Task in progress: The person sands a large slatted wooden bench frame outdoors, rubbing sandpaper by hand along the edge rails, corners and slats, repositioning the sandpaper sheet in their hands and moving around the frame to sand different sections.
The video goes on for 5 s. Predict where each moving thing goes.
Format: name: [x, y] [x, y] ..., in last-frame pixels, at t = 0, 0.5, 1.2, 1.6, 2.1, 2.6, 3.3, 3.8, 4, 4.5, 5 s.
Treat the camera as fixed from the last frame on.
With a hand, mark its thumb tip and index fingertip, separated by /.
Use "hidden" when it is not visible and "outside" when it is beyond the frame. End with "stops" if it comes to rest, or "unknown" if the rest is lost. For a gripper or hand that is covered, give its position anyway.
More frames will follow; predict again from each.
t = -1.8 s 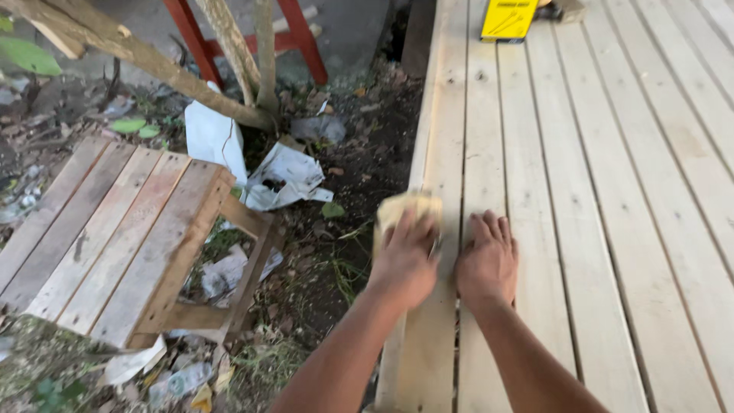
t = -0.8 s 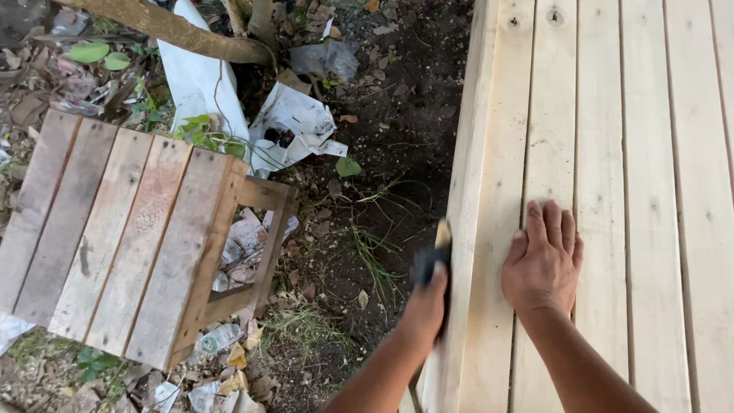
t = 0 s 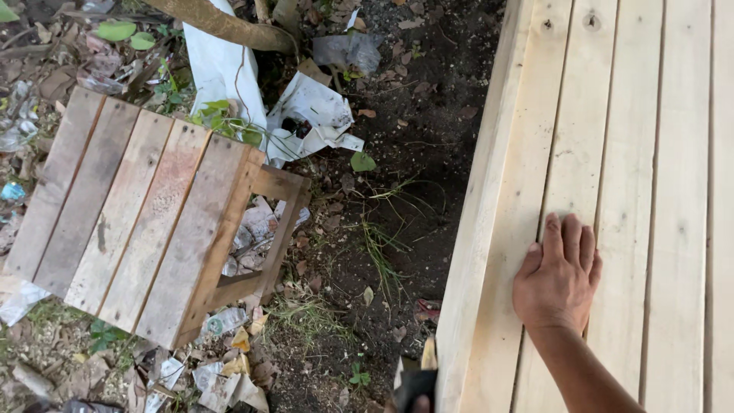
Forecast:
yellow and black sandpaper sheet: [417, 379] [418, 370] [428, 357] [428, 353] [444, 359] [455, 369] [445, 364] [448, 363] [442, 370] [430, 371] [446, 375]
left hand: [423, 367]/[422, 358] [427, 372]/[430, 375] [441, 356]/[446, 365] [444, 355]/[443, 362] [454, 372]/[447, 372] [454, 379]/[444, 381] [447, 367]/[445, 372] [450, 368]/[445, 370] [454, 383]/[456, 381] [438, 375]/[435, 367] [332, 386]/[326, 387]
right hand: [533, 248]/[553, 215] [539, 237]/[558, 207] [431, 288]/[424, 269] [421, 304]/[402, 275] [441, 315]/[430, 292] [433, 316]/[420, 292] [422, 317]/[410, 291] [422, 314]/[410, 289] [423, 315]/[411, 290] [422, 305]/[411, 285] [419, 294]/[410, 277]

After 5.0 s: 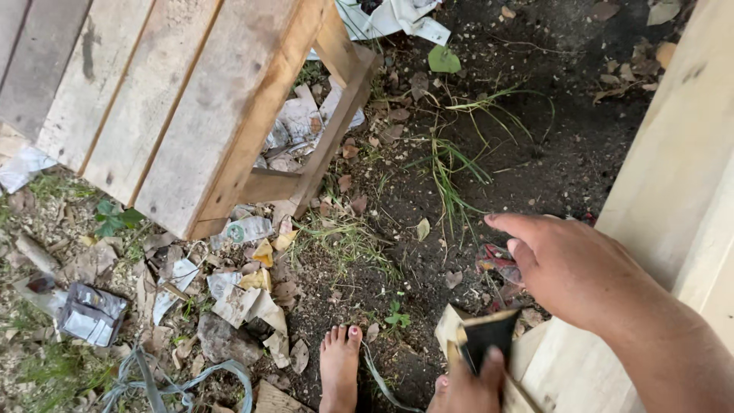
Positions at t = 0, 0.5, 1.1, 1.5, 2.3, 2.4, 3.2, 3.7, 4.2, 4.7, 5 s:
yellow and black sandpaper sheet: [484, 337] [469, 327] [466, 328] [460, 326] [506, 322] [504, 321] [502, 317] [503, 314] [509, 326] [536, 346] [503, 311]
left hand: [355, 325]/[346, 325] [358, 322]/[349, 321] [357, 322]/[348, 321] [357, 321]/[348, 319] [497, 369]/[519, 371] [489, 362]/[510, 366] [486, 354]/[502, 360] [488, 357]/[503, 362] [492, 366]/[506, 372] [498, 389]/[517, 394] [483, 351]/[496, 359]
right hand: [514, 240]/[497, 218] [508, 245]/[505, 222] [522, 241]/[509, 220] [522, 239]/[506, 215] [514, 242]/[496, 219] [511, 244]/[492, 223] [504, 240]/[481, 219] [513, 246]/[493, 226] [512, 247]/[495, 228] [522, 253]/[503, 232] [516, 247]/[495, 227]

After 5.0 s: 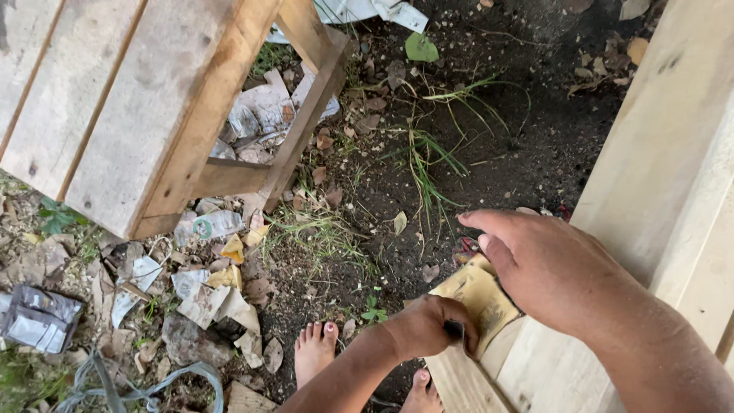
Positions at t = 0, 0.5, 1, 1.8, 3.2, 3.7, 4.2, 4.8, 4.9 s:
yellow and black sandpaper sheet: [479, 304] [488, 320] [520, 345] [526, 349] [513, 338] [454, 317] [424, 321] [408, 330] [385, 319]
left hand: [460, 345]/[473, 352] [470, 357]/[481, 364] [480, 384]/[501, 388] [499, 398]/[517, 405] [467, 379]/[488, 383] [328, 328]/[323, 323] [333, 325]/[325, 322] [406, 336]/[407, 351] [386, 339]/[391, 336]
right hand: [492, 240]/[473, 220] [482, 239]/[465, 220] [498, 249]/[480, 229] [493, 241]/[476, 220] [490, 234]/[469, 215] [476, 239]/[455, 217] [476, 245]/[453, 225] [475, 251]/[454, 225] [467, 246]/[445, 221]

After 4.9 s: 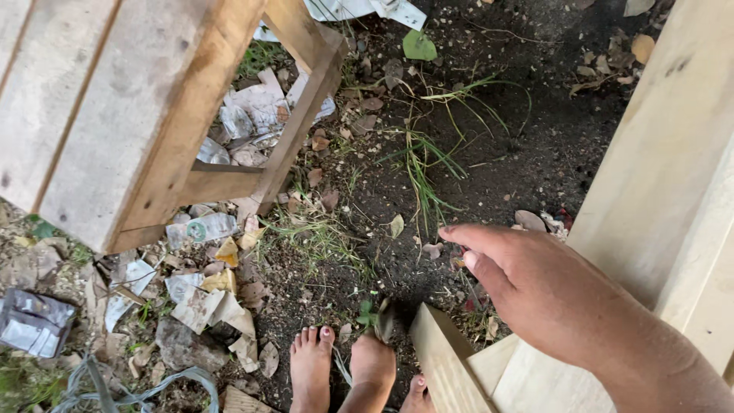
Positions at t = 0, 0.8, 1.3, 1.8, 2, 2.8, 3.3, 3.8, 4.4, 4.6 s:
yellow and black sandpaper sheet: [383, 321] [425, 308] [415, 313] [430, 280] [420, 313] [458, 346] [441, 337] [470, 270] [555, 196] [606, 79]
left hand: [384, 341]/[389, 338] [427, 287]/[435, 291] [423, 313]/[424, 323] [407, 254]/[405, 256] [402, 323]/[404, 330] [329, 325]/[323, 320] [335, 313]/[327, 301] [484, 264]/[492, 239] [585, 251]/[611, 198] [620, 149]/[666, 80]
right hand: [465, 253]/[443, 226] [480, 267]/[461, 247] [477, 263]/[455, 241] [468, 262]/[446, 237] [456, 259]/[435, 237] [452, 251]/[436, 232] outside [646, 217]/[716, 196] [603, 244]/[668, 225] [595, 244]/[658, 224]

